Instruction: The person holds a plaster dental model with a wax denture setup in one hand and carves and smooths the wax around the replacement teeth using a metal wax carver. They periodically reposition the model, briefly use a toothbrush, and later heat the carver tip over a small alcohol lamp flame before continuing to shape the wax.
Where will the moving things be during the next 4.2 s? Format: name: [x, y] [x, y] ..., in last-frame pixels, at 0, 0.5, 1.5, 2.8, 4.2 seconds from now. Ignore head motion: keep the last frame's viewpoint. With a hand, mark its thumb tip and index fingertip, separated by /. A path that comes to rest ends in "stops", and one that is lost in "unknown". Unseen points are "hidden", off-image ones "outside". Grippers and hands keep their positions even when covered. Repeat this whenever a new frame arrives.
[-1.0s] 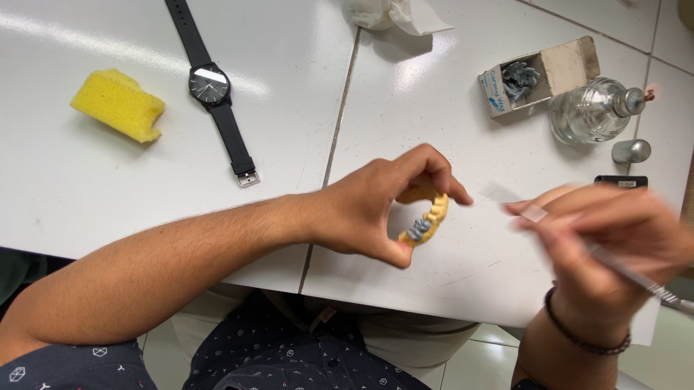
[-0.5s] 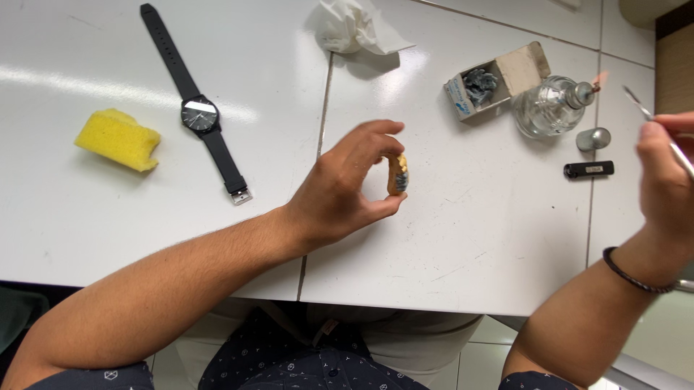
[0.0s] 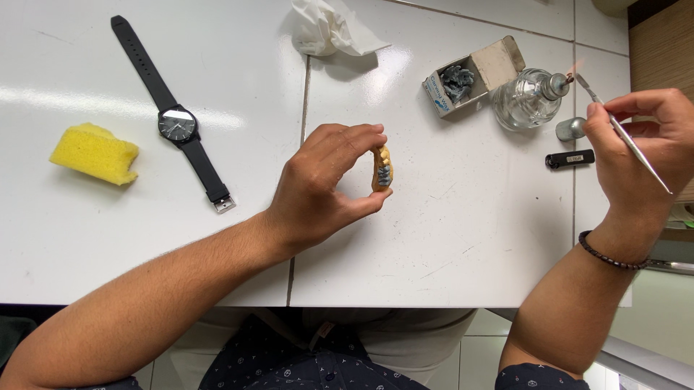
yellow plaster dental model with blue wax teeth: [383, 170] [380, 170] [384, 170] [383, 172] [399, 198]
metal wax carver: [625, 134] [618, 129] [580, 141] [500, 129] [500, 236]
left hand: [383, 189]/[383, 140] [379, 186]/[384, 140] [380, 190]/[384, 136] [381, 193]/[390, 138] [381, 218]/[425, 170]
right hand: [604, 116]/[614, 117] [599, 114]/[610, 112] [546, 106]/[555, 109] [476, 98]/[485, 100] [436, 209]/[451, 210]

